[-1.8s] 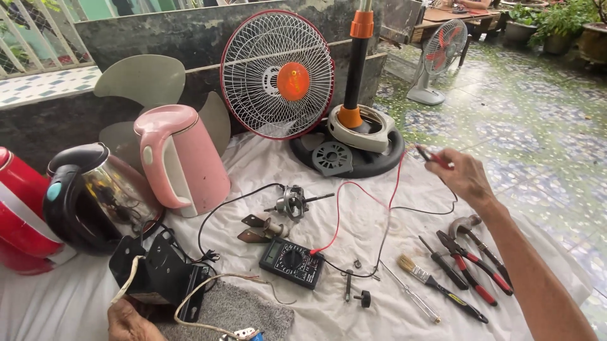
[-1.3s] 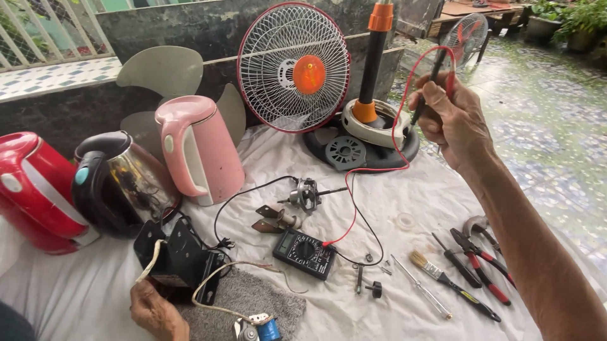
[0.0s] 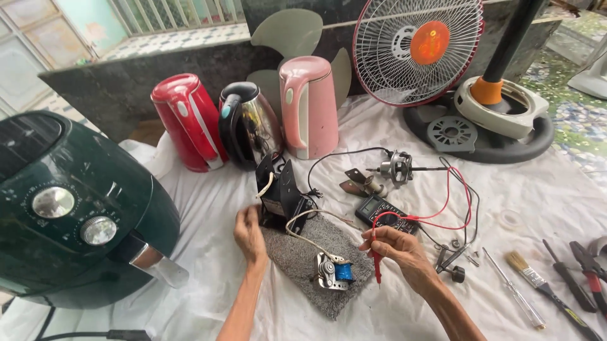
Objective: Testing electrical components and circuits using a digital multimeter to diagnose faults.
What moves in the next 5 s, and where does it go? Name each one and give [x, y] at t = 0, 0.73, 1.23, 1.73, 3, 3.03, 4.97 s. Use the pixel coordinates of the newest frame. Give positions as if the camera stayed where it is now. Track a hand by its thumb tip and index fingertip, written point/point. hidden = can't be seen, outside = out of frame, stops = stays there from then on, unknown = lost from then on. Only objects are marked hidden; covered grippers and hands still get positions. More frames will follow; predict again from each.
red test probe: [377, 261] [370, 229] [328, 258] [399, 292] [388, 283] stops
left hand: [251, 209]/[257, 208] [350, 277]/[353, 261] [329, 255]/[347, 253] [402, 285]/[403, 312] [390, 279]/[396, 301] [390, 279]/[396, 301] [387, 284]/[392, 304]
right hand: [373, 243]/[363, 237] [393, 228]/[394, 225] [364, 278]/[358, 264] [473, 213]/[470, 209] [490, 201]/[492, 200] [483, 199]/[491, 193] [514, 234]/[515, 239]

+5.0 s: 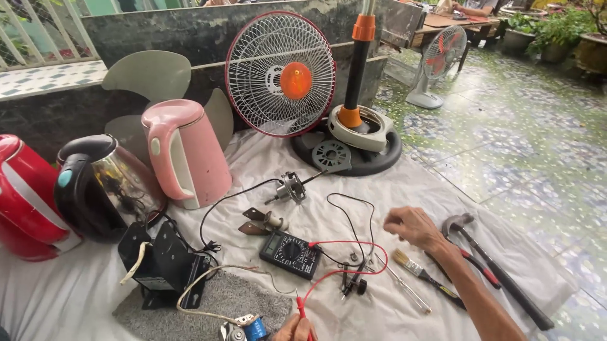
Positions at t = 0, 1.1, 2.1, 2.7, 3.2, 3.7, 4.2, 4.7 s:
black digital multimeter: [291, 254] [291, 254] [286, 251] [286, 255] [284, 256] [275, 251] [281, 257] [281, 257]
metal two-pronged blade part: [263, 223] [263, 223] [263, 223] [263, 223] [263, 223] [263, 223] [250, 218] [235, 221]
right hand: [390, 233]/[392, 236] [405, 254]/[406, 243] [317, 248]/[322, 244] [319, 249]/[320, 246] [294, 265]/[293, 232] [278, 265]/[282, 231] [262, 216]/[264, 211] [235, 219]/[239, 221]

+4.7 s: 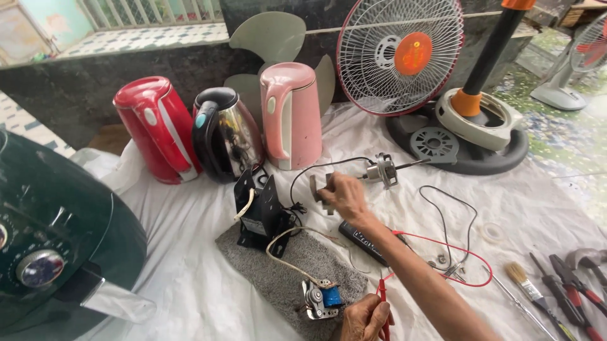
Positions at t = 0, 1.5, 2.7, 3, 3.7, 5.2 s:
red test probe: [383, 298] [378, 301] [372, 294] [378, 286] [382, 299] [381, 298]
black digital multimeter: [365, 242] [392, 194] [391, 194] [391, 185] [397, 197] [397, 197]
left hand: [384, 301]/[382, 322] [381, 305]/[384, 324] [383, 306]/[381, 285] [381, 290]/[377, 290] [382, 309]/[385, 306] [381, 309]/[386, 307]
right hand: [321, 190]/[325, 193] [372, 204]/[416, 169] [368, 211]/[415, 178] [370, 213]/[409, 177] [472, 243]/[471, 243] [483, 272]/[479, 268]

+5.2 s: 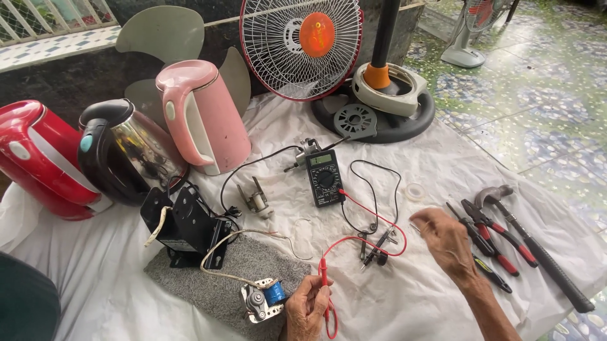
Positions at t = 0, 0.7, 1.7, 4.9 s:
black test probe: [376, 249] [396, 229] [446, 173] [258, 252]
small motor with blue coil: [264, 298] [264, 298] [264, 298] [270, 268]
right hand: [409, 229]/[406, 227] [413, 223]/[410, 221] [468, 175]/[465, 161] [270, 284]/[258, 245]

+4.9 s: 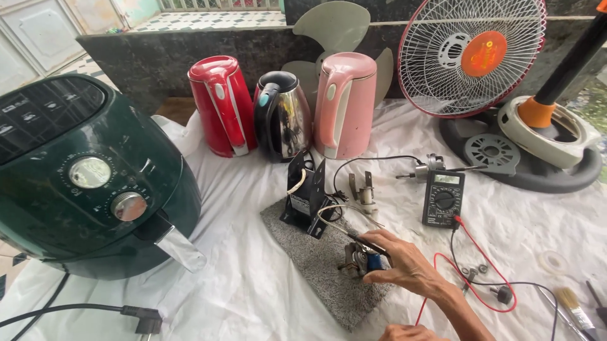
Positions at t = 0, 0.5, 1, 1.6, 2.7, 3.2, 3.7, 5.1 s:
red test probe: hidden [391, 267] [349, 264] [344, 266] [340, 263] [336, 258] [333, 250] [318, 239]
black test probe: [365, 242] [416, 262] [401, 257] [402, 256] [413, 256] [414, 260] [400, 286] [400, 286]
right hand: [363, 274]/[360, 236] [408, 266]/[403, 261] [404, 263]/[398, 257] [402, 264]/[396, 257] [405, 264]/[400, 257] [404, 269]/[401, 265] [436, 225]/[439, 228] [444, 206]/[449, 203]

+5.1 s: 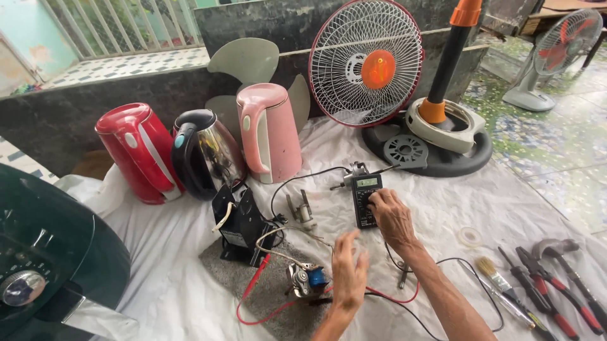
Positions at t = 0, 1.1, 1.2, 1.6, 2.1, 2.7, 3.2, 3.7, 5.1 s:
red test probe: [258, 273] [258, 273] [258, 273] [258, 273] [258, 273] [258, 273] [242, 272] stops
left hand: [360, 253]/[353, 232] [364, 223]/[355, 210] [364, 224]/[354, 211] [364, 223]/[354, 210] [367, 263]/[376, 218] [239, 272]/[236, 265] [247, 286]/[237, 280] [247, 285]/[239, 285] [246, 283]/[239, 285]
right hand: [371, 209]/[373, 206] [365, 205]/[371, 206] [366, 205]/[372, 205] [371, 208]/[375, 203] [391, 220]/[389, 216] [339, 255]/[337, 254] [339, 261]/[335, 260] stops

